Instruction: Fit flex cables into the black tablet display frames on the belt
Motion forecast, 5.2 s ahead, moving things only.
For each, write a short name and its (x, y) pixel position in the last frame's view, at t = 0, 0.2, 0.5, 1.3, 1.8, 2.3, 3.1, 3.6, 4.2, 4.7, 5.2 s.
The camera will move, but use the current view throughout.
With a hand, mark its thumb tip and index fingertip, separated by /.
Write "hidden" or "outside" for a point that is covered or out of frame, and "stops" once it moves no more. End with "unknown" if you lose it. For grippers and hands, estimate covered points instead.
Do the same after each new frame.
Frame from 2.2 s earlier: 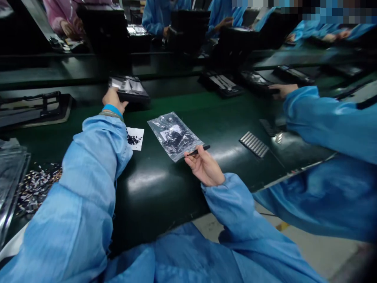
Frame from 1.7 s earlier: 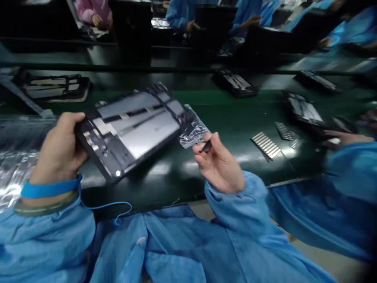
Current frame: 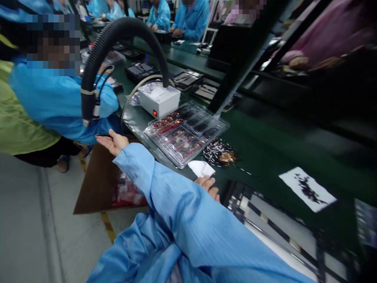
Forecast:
black tweezers: hidden hidden (325, 125) outside (359, 223) (356, 224) outside (325, 221) (341, 230) (281, 230) (364, 255)
thin black flex cable: hidden hidden hidden hidden hidden hidden (237, 143) (301, 201) (287, 222) (273, 211) (309, 208)
right hand: (111, 132)/(105, 133) (152, 116)/(148, 118) (338, 107)/(326, 117) (368, 217)/(352, 221) (330, 208)/(328, 212) (326, 208)/(326, 214) (355, 226)/(333, 222) (300, 209)/(284, 212) (310, 214)/(296, 218) (298, 222)/(282, 213) (319, 226)/(313, 218)

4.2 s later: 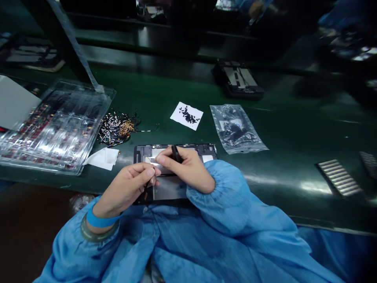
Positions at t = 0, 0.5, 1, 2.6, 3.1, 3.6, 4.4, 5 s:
black tweezers: (176, 154) (153, 182) (185, 165) hidden hidden (195, 150) (177, 161) (177, 161)
thin black flex cable: (150, 175) (146, 170) (158, 151) hidden hidden (187, 146) (180, 147) (181, 146)
left hand: (157, 169)/(157, 175) (153, 169)/(155, 169) (159, 167)/(161, 166) (44, 206)/(43, 206) (42, 218)/(41, 220) (56, 176)/(26, 165) (169, 157)/(179, 153) (170, 156)/(175, 154)
right hand: (155, 158)/(158, 164) (159, 166)/(153, 165) (163, 163)/(160, 159) unknown

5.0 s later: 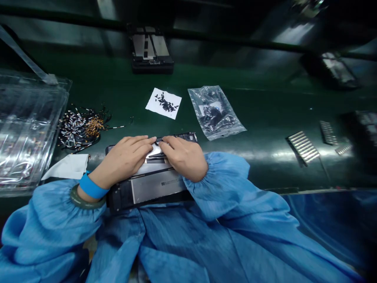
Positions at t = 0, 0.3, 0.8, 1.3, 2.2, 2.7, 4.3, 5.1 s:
black tablet display frame: (153, 171) (153, 171) (153, 171) (153, 171) (157, 161) (99, 129) hidden (88, 29)
black tweezers: (156, 158) (157, 158) (157, 160) (179, 160) (220, 161) (220, 163) hidden (183, 122)
thin black flex cable: (158, 141) (158, 142) (163, 144) (163, 144) (160, 132) hidden hidden hidden
black foam pad: hidden hidden hidden hidden (172, 198) (176, 170) hidden (87, 48)
left hand: (147, 154)/(153, 150) (147, 153)/(154, 147) (144, 153)/(157, 146) (143, 153)/(157, 145) (145, 128)/(137, 132) (150, 158)/(158, 162) (24, 161)/(14, 155) outside
right hand: (165, 146)/(161, 146) (167, 147)/(161, 146) (176, 148)/(169, 145) (175, 147)/(169, 144) (205, 158)/(205, 166) (200, 170)/(194, 163) unknown

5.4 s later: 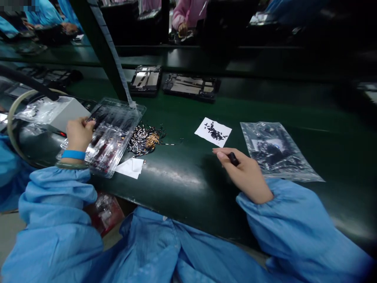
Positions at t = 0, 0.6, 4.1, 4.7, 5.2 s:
black tweezers: (233, 159) (201, 165) (343, 196) (241, 178) (236, 178)
thin black flex cable: (88, 120) (181, 157) (177, 178) (201, 173) (199, 173)
left hand: (94, 124)/(89, 119) (186, 175)/(179, 181) (185, 177)/(188, 171) (216, 191)/(211, 183) (214, 187)/(209, 185)
right hand: (217, 154)/(211, 154) (180, 163)/(177, 167) (315, 184)/(301, 182) (235, 173)/(226, 176) (230, 174)/(223, 176)

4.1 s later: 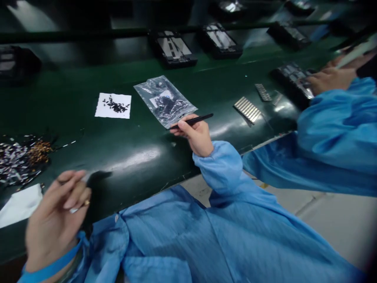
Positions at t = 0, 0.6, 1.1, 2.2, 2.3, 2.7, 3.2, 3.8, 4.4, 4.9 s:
black tablet display frame: (174, 46) (174, 46) (174, 46) (174, 46) (174, 46) (174, 46) (135, 34) (118, 160) (120, 184) (120, 184)
black tweezers: (192, 121) (131, 148) (129, 149) (126, 157) (128, 157) (169, 118) (210, 101) (204, 105) (128, 132) (132, 122)
thin black flex cable: (75, 189) (102, 165) (101, 166) (102, 165) (103, 165) hidden hidden hidden (36, 183) (60, 171)
black foam pad: hidden hidden hidden hidden hidden hidden (140, 58) (148, 191) hidden hidden
left hand: (89, 179)/(87, 172) (118, 173)/(122, 165) (117, 170)/(121, 168) (118, 174)/(121, 175) (118, 175)/(121, 175) (106, 125)/(114, 129) (115, 41)/(119, 49) (40, 149)/(10, 188) (39, 180)/(60, 175) (58, 176)/(81, 171)
right hand: (176, 121)/(177, 123) (118, 148)/(125, 152) (116, 151)/(125, 154) (117, 153)/(123, 159) (117, 154)/(123, 160) (163, 109)/(168, 116) (204, 95)/(204, 103) (204, 98)/(206, 101) (107, 144)/(117, 142) (114, 131)/(116, 139)

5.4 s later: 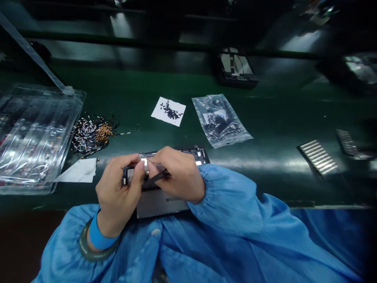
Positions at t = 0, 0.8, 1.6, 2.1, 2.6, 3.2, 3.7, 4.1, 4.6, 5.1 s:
black tablet display frame: (165, 184) (165, 184) (165, 184) (165, 184) (165, 184) (165, 184) (165, 184) (165, 184) (165, 182) (100, 118)
black tweezers: (158, 176) (150, 189) (227, 135) (178, 166) (167, 173) (165, 174) (186, 174) (199, 174) (219, 174) (229, 172)
thin black flex cable: (137, 170) (137, 173) (203, 129) (172, 153) (167, 155) (169, 159) (171, 158) (170, 158) (172, 157) hidden
black foam pad: hidden hidden hidden hidden hidden hidden hidden hidden (175, 214) (165, 183)
left hand: (140, 166)/(142, 160) (140, 168)/(141, 167) unknown
right hand: (148, 164)/(149, 170) (145, 176)/(151, 183) (201, 132)/(199, 137) (176, 154)/(169, 153) (173, 160)/(167, 157) (182, 165)/(173, 161) (186, 164)/(177, 159) (185, 164)/(176, 160) (211, 169)/(208, 164) (211, 174)/(207, 164)

